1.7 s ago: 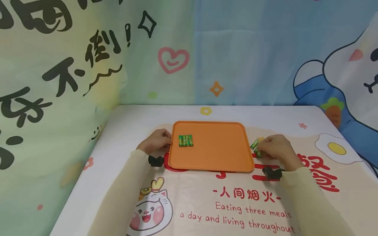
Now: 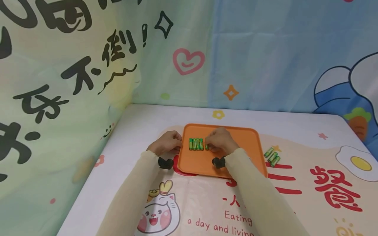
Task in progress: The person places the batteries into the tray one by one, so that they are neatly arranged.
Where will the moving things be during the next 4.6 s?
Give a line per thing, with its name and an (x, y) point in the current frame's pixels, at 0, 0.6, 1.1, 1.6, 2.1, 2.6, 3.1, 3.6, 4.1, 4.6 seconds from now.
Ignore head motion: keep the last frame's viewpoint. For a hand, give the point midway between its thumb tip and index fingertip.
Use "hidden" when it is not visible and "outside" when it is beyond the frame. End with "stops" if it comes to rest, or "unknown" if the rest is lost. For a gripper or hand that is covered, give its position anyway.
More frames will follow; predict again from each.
green battery: (276, 161) (276, 161) (276, 161) (276, 161) (276, 161) (274, 164) (276, 166) (267, 159) (249, 154) (225, 148)
right hand: (211, 142) (210, 143) (209, 142) (226, 141) (270, 150) (281, 162) (277, 163) (270, 153) (254, 149) (233, 142)

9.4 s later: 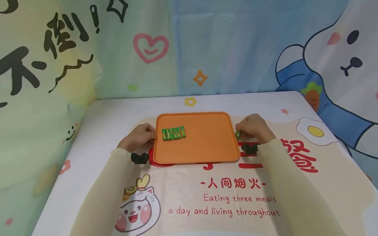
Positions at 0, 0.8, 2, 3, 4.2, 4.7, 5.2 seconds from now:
green battery: (238, 135) (217, 131) (190, 132) (186, 132) stops
right hand: (241, 130) (221, 125) (193, 126) (190, 125) (188, 127) (194, 126) (214, 123)

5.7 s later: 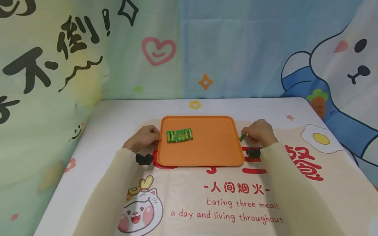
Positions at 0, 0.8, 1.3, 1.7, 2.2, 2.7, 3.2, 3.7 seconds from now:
green battery: (242, 137) (242, 139) (229, 134) (214, 134) (203, 135) (196, 135) (194, 134) hidden
right hand: (247, 135) (245, 134) (232, 129) (219, 129) (210, 129) (202, 129) (200, 128) unknown

